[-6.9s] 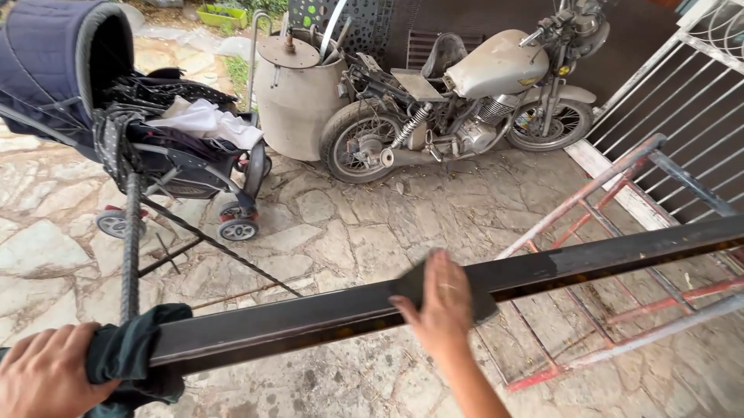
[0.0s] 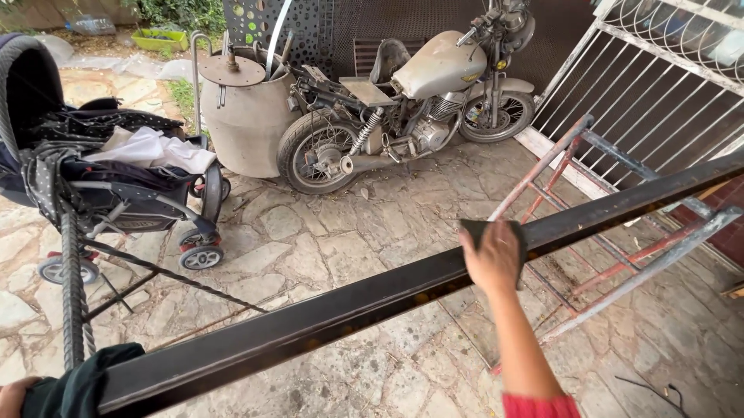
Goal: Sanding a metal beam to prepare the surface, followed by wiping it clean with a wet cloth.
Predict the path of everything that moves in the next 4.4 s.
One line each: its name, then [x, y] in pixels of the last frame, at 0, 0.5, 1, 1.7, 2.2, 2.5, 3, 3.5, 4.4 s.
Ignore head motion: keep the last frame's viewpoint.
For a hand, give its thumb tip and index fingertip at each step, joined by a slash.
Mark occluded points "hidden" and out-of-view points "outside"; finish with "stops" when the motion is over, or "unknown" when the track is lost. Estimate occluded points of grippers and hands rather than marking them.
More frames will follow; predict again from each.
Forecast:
dark sandpaper sheet: [493, 248] [455, 266] [461, 275] [399, 290] [374, 293] [284, 333] [346, 321] [279, 339] [294, 330]
dark green cloth: hidden hidden [70, 392] outside outside outside outside outside outside
right hand: [453, 231]/[487, 225] [417, 263]/[453, 239] [420, 268]/[460, 241] [356, 299]/[386, 257] [309, 281]/[346, 263] [227, 400]/[251, 313] [282, 328]/[305, 278] [180, 326]/[242, 289] [200, 301]/[259, 294]

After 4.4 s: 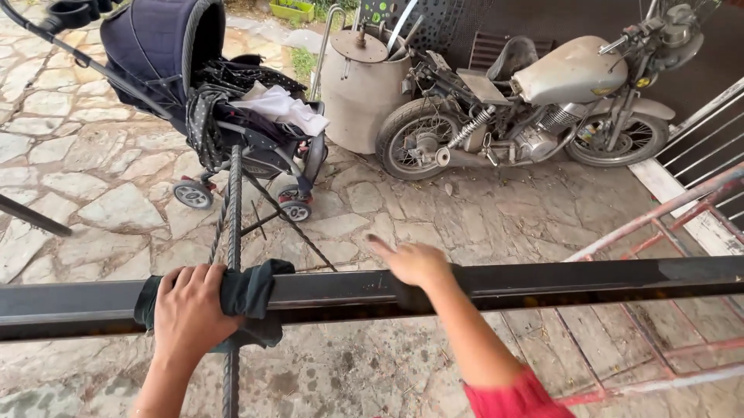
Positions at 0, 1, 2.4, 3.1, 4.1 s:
dark sandpaper sheet: [425, 288] [440, 295] [493, 279] [535, 267] [583, 272]
right hand: [363, 238]/[392, 249] [388, 272]/[404, 246] [440, 234]/[461, 218] [490, 218]/[491, 209] [536, 227]/[554, 221]

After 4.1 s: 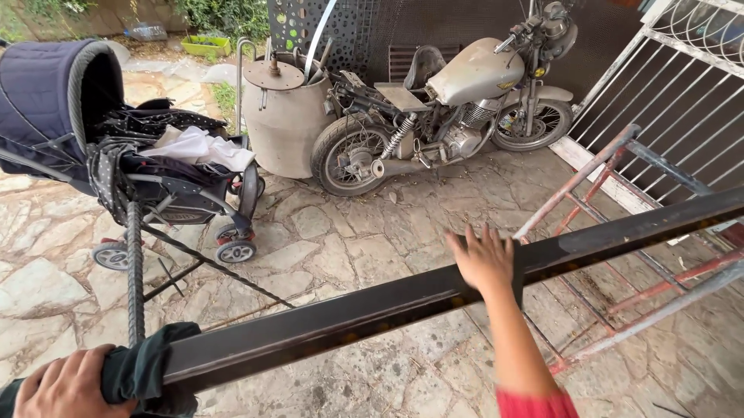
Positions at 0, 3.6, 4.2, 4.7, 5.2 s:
dark sandpaper sheet: [488, 267] [485, 259] [424, 299] [369, 289] [245, 348]
dark green cloth: [122, 374] [129, 357] [117, 388] [115, 392] [121, 389]
left hand: [136, 389]/[112, 352] [109, 364]/[110, 345] [137, 402]/[114, 356] [142, 383]/[110, 355] [144, 390]/[111, 353]
right hand: [436, 234]/[459, 222] [443, 237]/[428, 223] [368, 278]/[382, 263] [296, 267]/[335, 259] [202, 394]/[189, 338]

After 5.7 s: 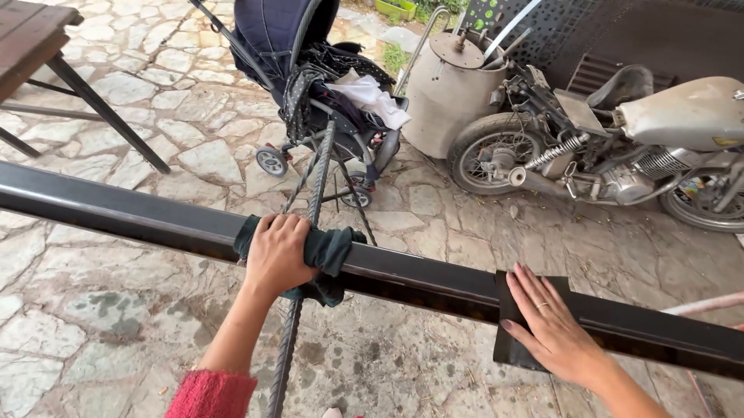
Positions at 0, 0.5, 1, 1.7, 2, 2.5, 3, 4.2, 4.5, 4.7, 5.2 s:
dark sandpaper sheet: [532, 319] [388, 264] [597, 310] [606, 310] [706, 340] [657, 320] [580, 298] outside outside outside outside
dark green cloth: [305, 257] [300, 255] [296, 256] [520, 301] [473, 298] [465, 295] [462, 293] [458, 296] stops
left hand: [320, 264]/[305, 233] [313, 260]/[304, 232] [314, 271]/[307, 229] [523, 325]/[535, 276] [484, 322]/[477, 271] [483, 315]/[474, 268] [477, 317]/[470, 268] [469, 307]/[468, 266] stops
right hand: [505, 324]/[508, 272] [331, 276]/[348, 225] [559, 323]/[580, 278] [562, 327]/[580, 283] [674, 350]/[690, 307] [617, 334]/[625, 291] [535, 318]/[558, 277] [727, 367]/outside [707, 360]/[733, 319] [704, 359]/[731, 316] [701, 358]/[723, 315]

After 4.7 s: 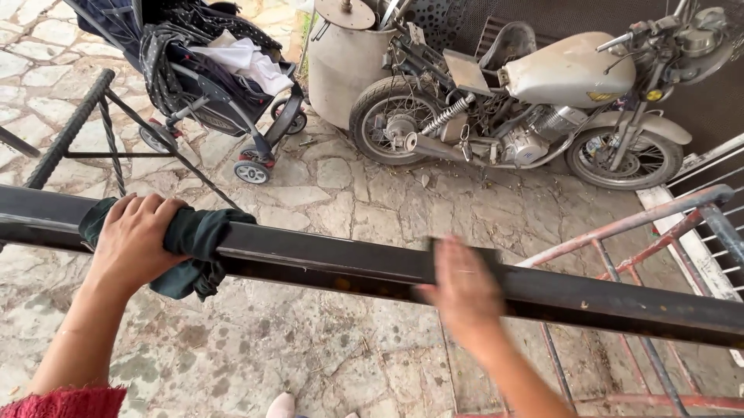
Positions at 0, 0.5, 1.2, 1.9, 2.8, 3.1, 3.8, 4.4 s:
dark sandpaper sheet: [464, 272] [454, 271] [375, 255] [340, 265] [397, 255] [392, 255] [408, 246] [315, 248]
dark green cloth: [170, 244] [169, 244] [174, 242] [172, 239] [170, 238] [189, 235] [204, 234] [191, 225]
left hand: [190, 253]/[183, 207] [193, 251]/[185, 207] [196, 252]/[181, 208] [189, 261]/[180, 204] [186, 248]/[175, 209] [195, 260]/[188, 215] [188, 216]/[194, 211] [183, 210]/[191, 207]
right hand: [422, 288]/[441, 240] [415, 286]/[429, 239] [334, 268]/[354, 220] [314, 256]/[341, 220] [402, 232]/[465, 262] [411, 246]/[461, 278] [428, 239]/[478, 253] [274, 254]/[305, 223]

